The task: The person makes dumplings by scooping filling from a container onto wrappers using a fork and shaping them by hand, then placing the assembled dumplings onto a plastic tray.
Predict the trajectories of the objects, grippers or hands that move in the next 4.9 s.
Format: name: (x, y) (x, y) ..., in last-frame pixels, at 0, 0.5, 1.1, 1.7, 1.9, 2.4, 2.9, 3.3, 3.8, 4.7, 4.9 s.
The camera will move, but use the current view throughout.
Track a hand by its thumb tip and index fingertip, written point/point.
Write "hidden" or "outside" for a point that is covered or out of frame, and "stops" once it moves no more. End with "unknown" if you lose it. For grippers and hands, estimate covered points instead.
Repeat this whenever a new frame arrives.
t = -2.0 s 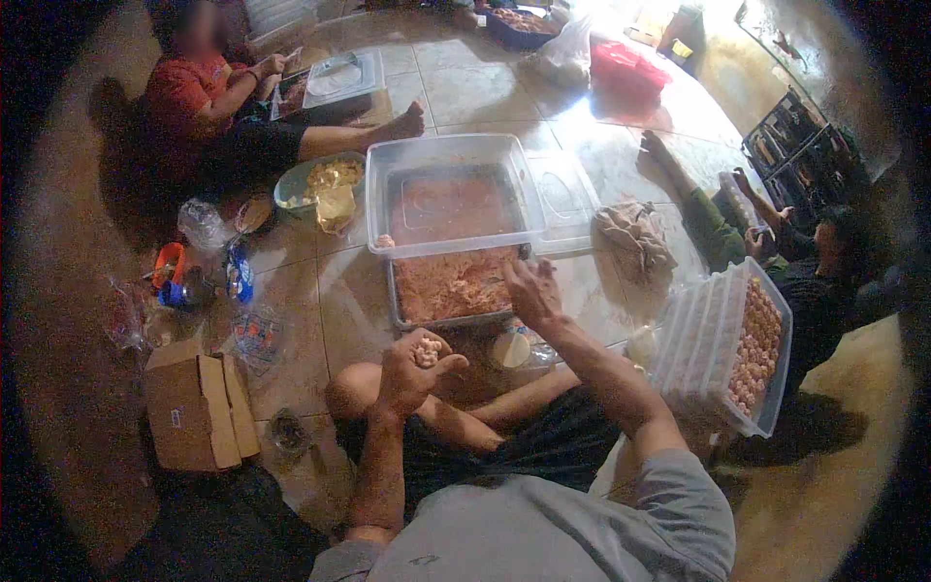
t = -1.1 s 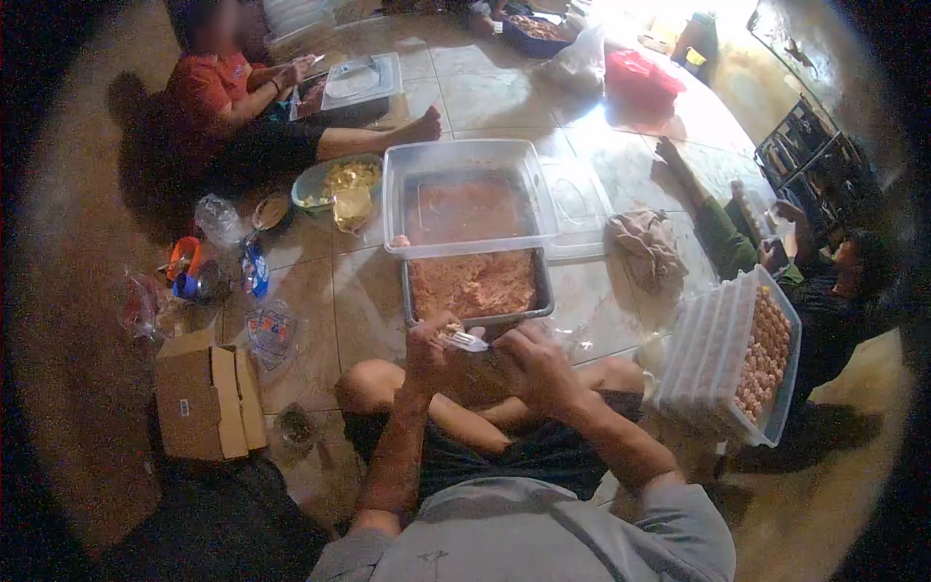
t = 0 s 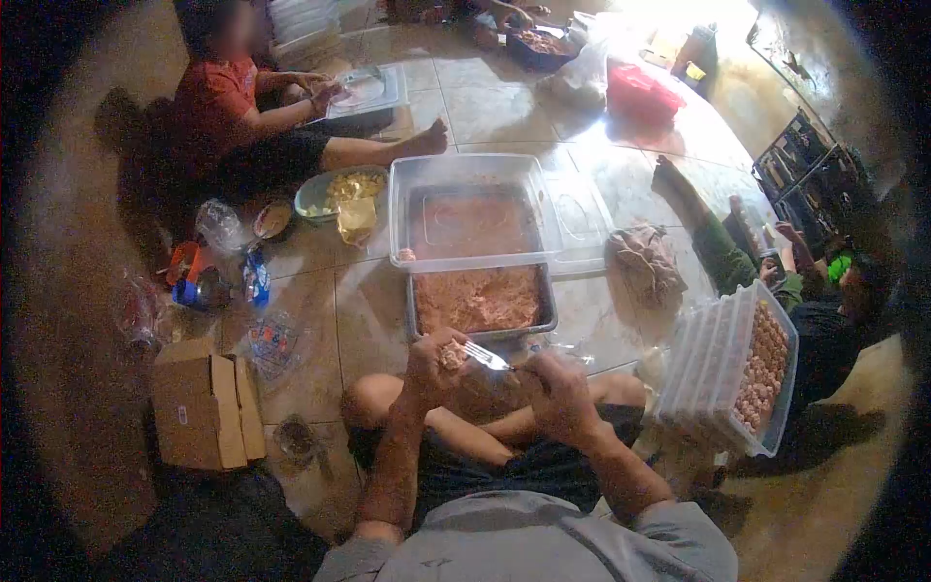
metal fork: (490, 358) (512, 302) (503, 351) (493, 354) (510, 345) (511, 347) (500, 314) (492, 292) (502, 295) (517, 300) (508, 287)
meat dumpling: (452, 355) (468, 356) (473, 349) (472, 353) (467, 355) (474, 349) (447, 295) (415, 223) (406, 241) stops
left hand: (481, 360)/(468, 344) (494, 366)/(476, 356) (491, 353)/(486, 348) (504, 354)/(482, 351) (501, 362)/(482, 352) (503, 354)/(488, 342) (458, 299)/(452, 288) (376, 253)/(376, 257) (404, 265)/(394, 266) (536, 383)/(535, 367) (530, 379)/(529, 368)
right hand: (525, 376)/(526, 368) (535, 324)/(535, 318) (538, 368)/(536, 355) (530, 375)/(527, 364) (547, 377)/(546, 365) (543, 373)/(542, 363) (476, 309)/(474, 279) (414, 223)/(416, 216) (407, 245)/(408, 243) (532, 308)/(531, 301) (537, 298)/(527, 286)

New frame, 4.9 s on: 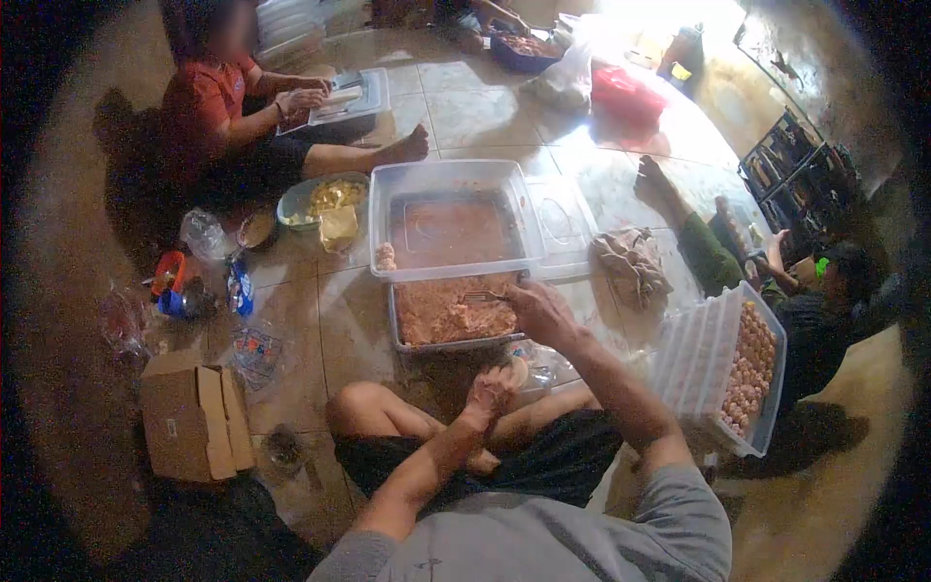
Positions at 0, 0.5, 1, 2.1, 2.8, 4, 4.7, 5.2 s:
metal fork: (489, 297) (474, 302) hidden hidden hidden (463, 359) (477, 311) (460, 321)
dumpling wrapper with filling: (516, 372) (511, 372) (513, 373) (514, 374) (509, 376) (430, 352) (397, 352) (409, 350)
left hand: (514, 386)/(513, 375) (513, 378)/(511, 370) (517, 379)/(518, 369) (517, 394)/(512, 383) (515, 391)/(510, 382) (382, 322)/(435, 306) (366, 327)/(396, 330) (377, 323)/(411, 329)
right hand: (518, 306)/(508, 295) (488, 310)/(479, 304) (494, 300)/(488, 293) (498, 295)/(493, 295) (488, 303)/(487, 298) (496, 374)/(485, 361) (489, 311)/(489, 304) (468, 322)/(467, 317)

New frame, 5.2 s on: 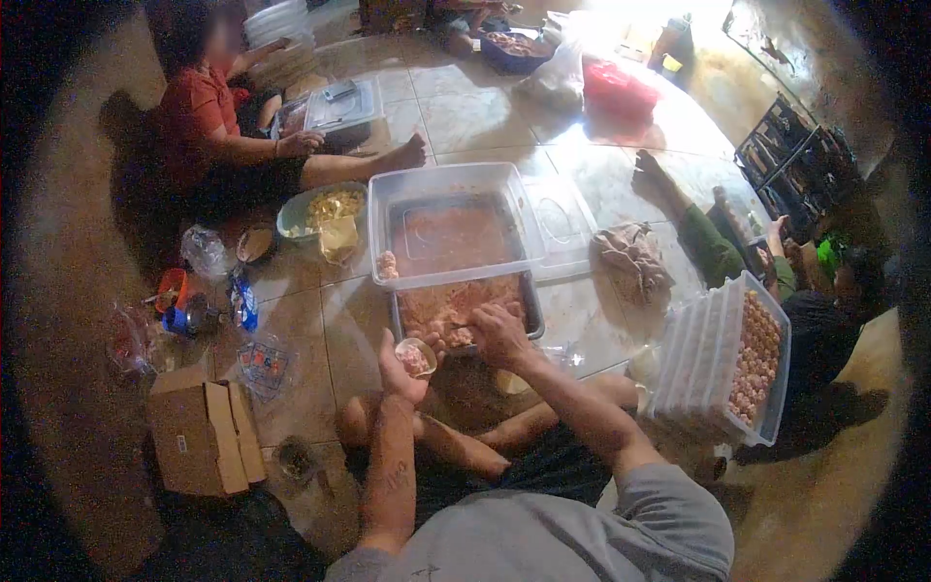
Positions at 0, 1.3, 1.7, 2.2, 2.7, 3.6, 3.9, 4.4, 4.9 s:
metal fork: (464, 326) (462, 385) (492, 355) (448, 319) (496, 308) (499, 316) stops
meat dumpling: (387, 260) (387, 260) (387, 260) (387, 260) (387, 260) (395, 265) (398, 268) (528, 224) (790, 401)
meat dumpling: (388, 272) (388, 272) (388, 272) (388, 272) (388, 272) (393, 275) (400, 275) (525, 226) (785, 406)
dumpling wrapper with filling: (415, 356) (441, 368) (452, 370) (467, 361) (442, 362) hidden hidden (400, 333) (371, 332)
left hand: (381, 331)/(416, 336) (402, 344)/(439, 334) (424, 339)/(455, 343) (457, 363)/(473, 350) (418, 338)/(447, 344) (391, 288)/(403, 282) (388, 289)/(418, 292) (370, 303)/(399, 309) (338, 300)/(370, 306)
right hand: (472, 326)/(471, 321) (495, 399)/(492, 391) (521, 372)/(523, 362) (499, 349)/(498, 330) (514, 318)/(515, 313) (406, 270)/(388, 264) (408, 277)/(389, 277) (526, 241)/(515, 234) (785, 400)/(790, 393)

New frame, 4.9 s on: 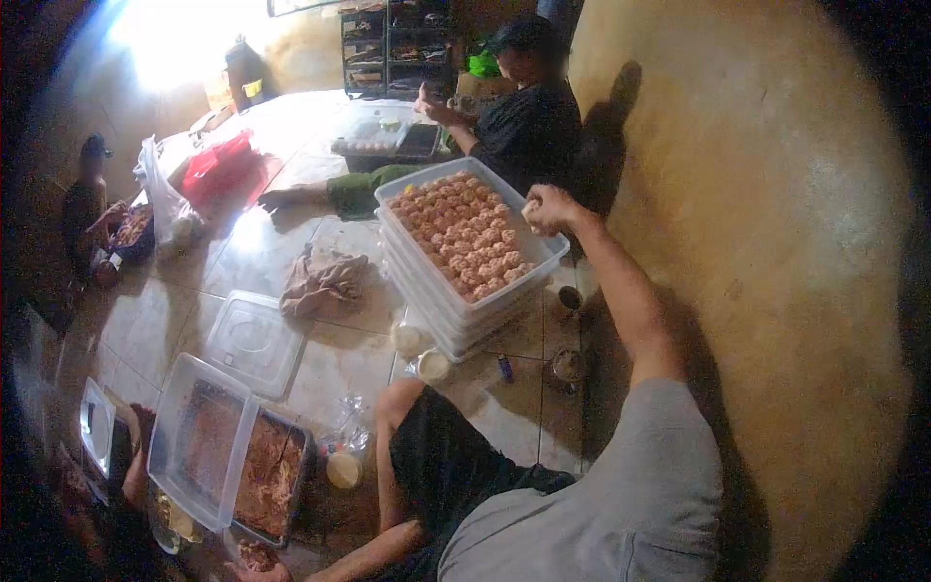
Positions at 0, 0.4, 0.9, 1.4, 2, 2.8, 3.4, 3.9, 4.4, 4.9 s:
metal fork: (281, 460) (281, 460) (281, 460) (281, 460) (280, 457) (282, 502) (259, 467) (291, 473) (297, 511) (252, 517)
meat dumpling: (532, 208) (528, 238) (524, 245) hidden hidden hidden hidden hidden hidden hidden
meat dumpling: (531, 218) (528, 247) (533, 255) hidden hidden hidden hidden hidden hidden hidden
dumpling wrapper with filling: (256, 556) (256, 561) (258, 560) (280, 543) (301, 547) (280, 534) (287, 536) (289, 520) (284, 533) (294, 537)
left hand: (221, 563)/(234, 544) (231, 572)/(233, 549) (225, 568)/(230, 548) (243, 545)/(259, 521) (277, 552)/(291, 529) (255, 543)/(261, 515) (267, 528)/(267, 507) (257, 515)/(271, 489) (251, 538)/(260, 510) (250, 543)/(273, 507)
right hand: (526, 215)/(525, 204) (529, 255)/(531, 246) (522, 240)/(526, 246) (365, 275)/(385, 273) (279, 445)/(281, 441) (301, 498)/(289, 493) (280, 465)/(269, 460) (308, 467)/(298, 460) (326, 510)/(319, 506) (258, 518)/(265, 520)

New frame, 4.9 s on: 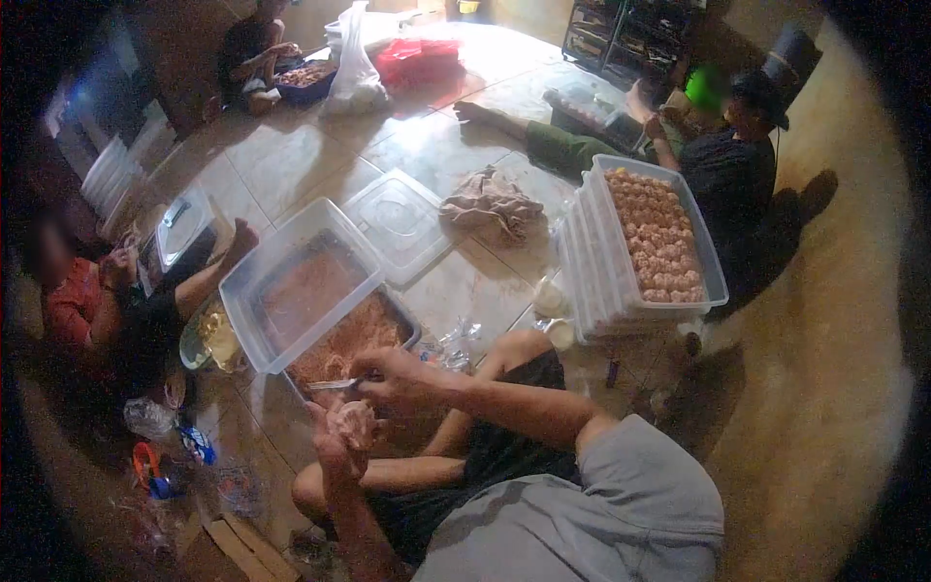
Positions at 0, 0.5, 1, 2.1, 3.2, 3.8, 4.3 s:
metal fork: (336, 384) (324, 385) (371, 388) (349, 409) (380, 397) (389, 413) (386, 407)
dumpling wrapper with filling: (354, 420) (341, 418) (340, 400) (300, 413) (333, 409) (345, 421) (335, 415)
left hand: (303, 404)/(350, 382) (356, 407)/(356, 392) (351, 391)/(350, 392) (286, 438)/(307, 406) (358, 399)/(335, 393) (376, 417)/(353, 401) (361, 407)/(347, 400)
right hand: (346, 389)/(348, 394) (343, 400)/(344, 393) (378, 394)/(373, 390) (360, 418)/(356, 427) (398, 404)/(385, 392) (399, 426)/(384, 419) (404, 423)/(385, 411)

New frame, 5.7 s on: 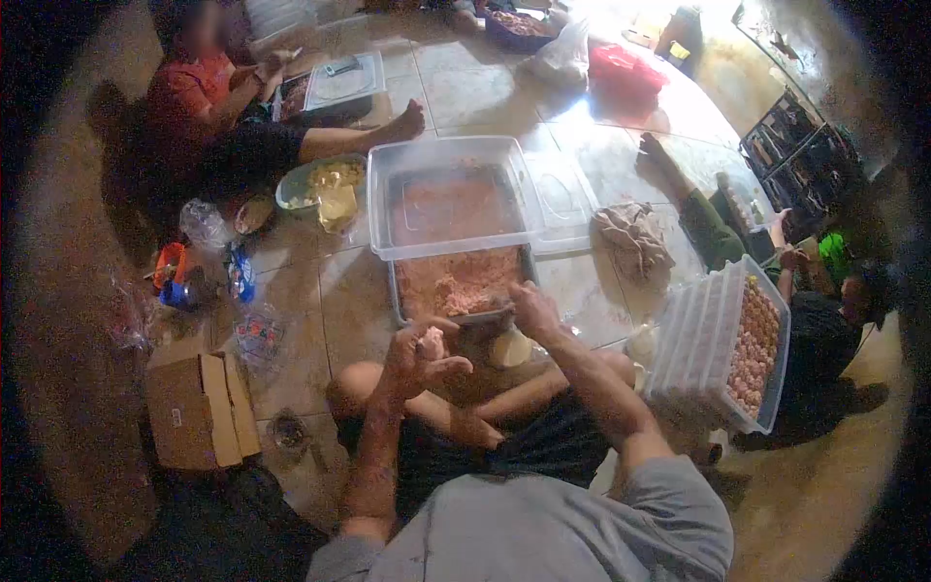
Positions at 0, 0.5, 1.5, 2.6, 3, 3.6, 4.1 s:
metal fork: (498, 308) (492, 322) (507, 304) (476, 329) (472, 337) (522, 292) (522, 292)
dumpling wrapper with filling: (432, 343) (452, 342) (432, 347) (449, 338) (446, 337) (465, 322) (789, 368)
left hand: (469, 362)/(455, 343) (477, 359)/(461, 332) (469, 364)/(452, 344) (472, 339)/(456, 321) (462, 331)/(458, 331) (469, 337)/(473, 313) (490, 314)/(488, 296)
right hand: (520, 305)/(519, 298) (521, 344)/(522, 330) (527, 310)/(525, 301) (504, 353)/(500, 346) (501, 357)/(500, 347) (457, 334)/(455, 301) (786, 370)/(789, 362)

